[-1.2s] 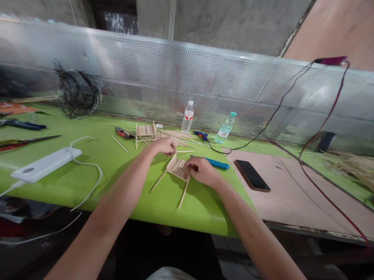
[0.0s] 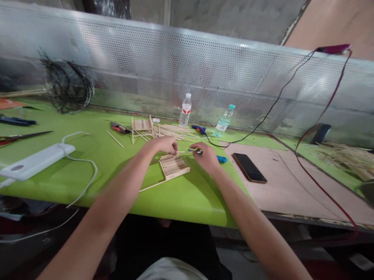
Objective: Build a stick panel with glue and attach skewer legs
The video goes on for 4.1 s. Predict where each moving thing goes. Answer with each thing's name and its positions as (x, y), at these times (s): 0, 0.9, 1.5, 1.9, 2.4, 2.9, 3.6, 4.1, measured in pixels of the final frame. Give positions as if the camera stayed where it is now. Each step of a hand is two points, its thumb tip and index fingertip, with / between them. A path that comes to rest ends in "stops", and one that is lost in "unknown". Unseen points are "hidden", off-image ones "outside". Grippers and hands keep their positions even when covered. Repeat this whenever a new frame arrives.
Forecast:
thin bamboo skewer: (185, 152) (188, 151) (187, 152) (186, 153) (186, 153) (187, 153) (193, 155) (194, 152)
right hand: (196, 153)/(189, 149) (201, 152)/(195, 152) (200, 153)/(194, 152) (201, 154)/(194, 154) (198, 155)/(190, 153) (197, 155)/(190, 153) (207, 154)/(208, 150) (211, 154)/(209, 150)

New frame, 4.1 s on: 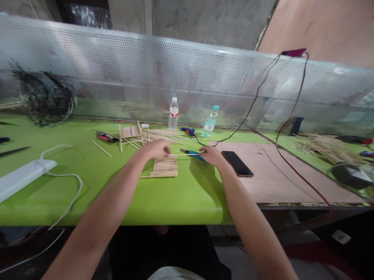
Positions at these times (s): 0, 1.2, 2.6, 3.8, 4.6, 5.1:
thin bamboo skewer: (184, 154) (182, 155) (178, 155) stops
blue utility knife: (196, 155) (196, 142) (190, 150) (186, 167) (186, 165) (187, 163)
right hand: (201, 155)/(199, 151) (201, 139)/(201, 135) (183, 153)/(184, 146) (183, 169)/(179, 165) (183, 166)/(180, 163) (184, 166)/(180, 162)

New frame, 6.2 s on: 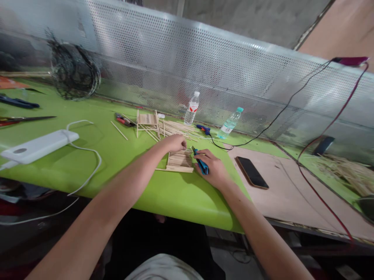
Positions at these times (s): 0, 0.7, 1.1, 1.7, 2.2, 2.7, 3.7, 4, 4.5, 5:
wooden stick panel with two skewer legs: (180, 161) (180, 161) (180, 161) (180, 161) (180, 161) (180, 161) (177, 151) (172, 136) (172, 129) (168, 128)
left hand: (183, 149)/(185, 150) (183, 148)/(185, 149) (183, 148)/(186, 149) (183, 148)/(187, 148) (183, 148)/(186, 147) (181, 148)/(186, 149) (178, 141)/(180, 140) (167, 129)/(166, 129) (160, 126)/(160, 124) (164, 124)/(167, 125)

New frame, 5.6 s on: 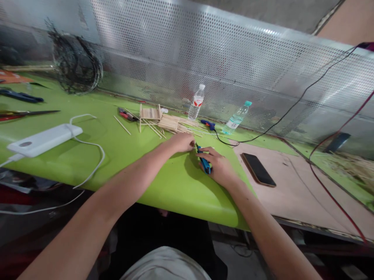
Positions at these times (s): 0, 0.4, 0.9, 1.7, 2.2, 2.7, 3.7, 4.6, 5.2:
thin bamboo skewer: (195, 148) (197, 147) (195, 145) (197, 146) (193, 148) (189, 136) (176, 125) (175, 129) (176, 132)
blue utility knife: (205, 160) (206, 160) (207, 158) (219, 153) (210, 152) (216, 147) (213, 146) (210, 150) (214, 154)
left hand: (193, 148)/(193, 148) (192, 146)/(194, 148) (191, 146)/(194, 147) (190, 140)/(190, 141) (187, 148)/(188, 148) (180, 139)/(184, 140) (165, 122)/(168, 122) (166, 127)/(170, 127) (167, 127)/(170, 127)
right hand: (203, 164)/(194, 156) (202, 162)/(196, 156) (211, 159)/(202, 158) (219, 156)/(215, 144) (215, 160)/(207, 146) (222, 156)/(219, 141) (221, 156)/(217, 142) (216, 158)/(209, 148) (179, 130)/(176, 128)

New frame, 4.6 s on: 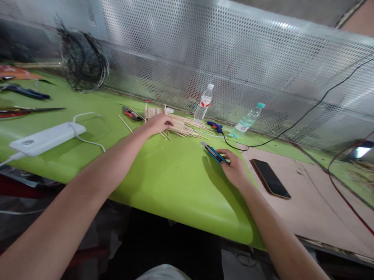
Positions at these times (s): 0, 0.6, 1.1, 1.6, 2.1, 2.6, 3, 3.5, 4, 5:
thin bamboo skewer: (180, 130) (181, 133) (180, 131) (180, 132) (180, 132) (180, 131) (179, 131) (182, 133) (193, 131) (206, 151)
left hand: (171, 128)/(175, 128) (172, 128)/(175, 128) (163, 127)/(169, 125) (165, 126)/(169, 125) (165, 125)/(168, 126) (164, 127)/(168, 126) (164, 128)/(168, 127) (178, 131)/(180, 131) (191, 131)/(190, 134) (204, 150)/(201, 152)
right hand: (223, 163)/(215, 152) (184, 131)/(181, 129) (184, 132)/(180, 129) (186, 132)/(181, 129) (184, 132)/(181, 129) (183, 132)/(181, 131) (183, 133)/(181, 131) (183, 132)/(181, 131) (196, 134)/(192, 133) (213, 153)/(204, 150)

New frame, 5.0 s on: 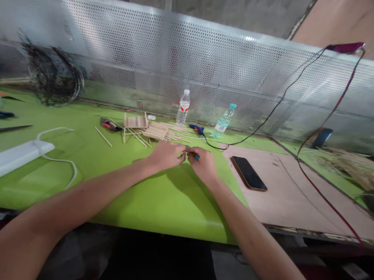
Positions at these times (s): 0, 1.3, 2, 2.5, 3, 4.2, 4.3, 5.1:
blue utility knife: (195, 156) (196, 156) (182, 162) (180, 160) (181, 161) (185, 165) stops
left hand: (183, 153)/(181, 155) (173, 153)/(173, 156) (176, 153)/(172, 159) (175, 153)/(172, 158) (174, 153)/(174, 159) (175, 153)/(176, 155) (176, 153)/(175, 156) (178, 149)/(179, 154)
right hand: (192, 155)/(184, 154) (198, 165)/(196, 150) (187, 174)/(184, 156) (185, 178)/(181, 156) (187, 175)/(183, 156) (188, 174)/(186, 156) (188, 173)/(186, 157) (189, 172)/(181, 157)

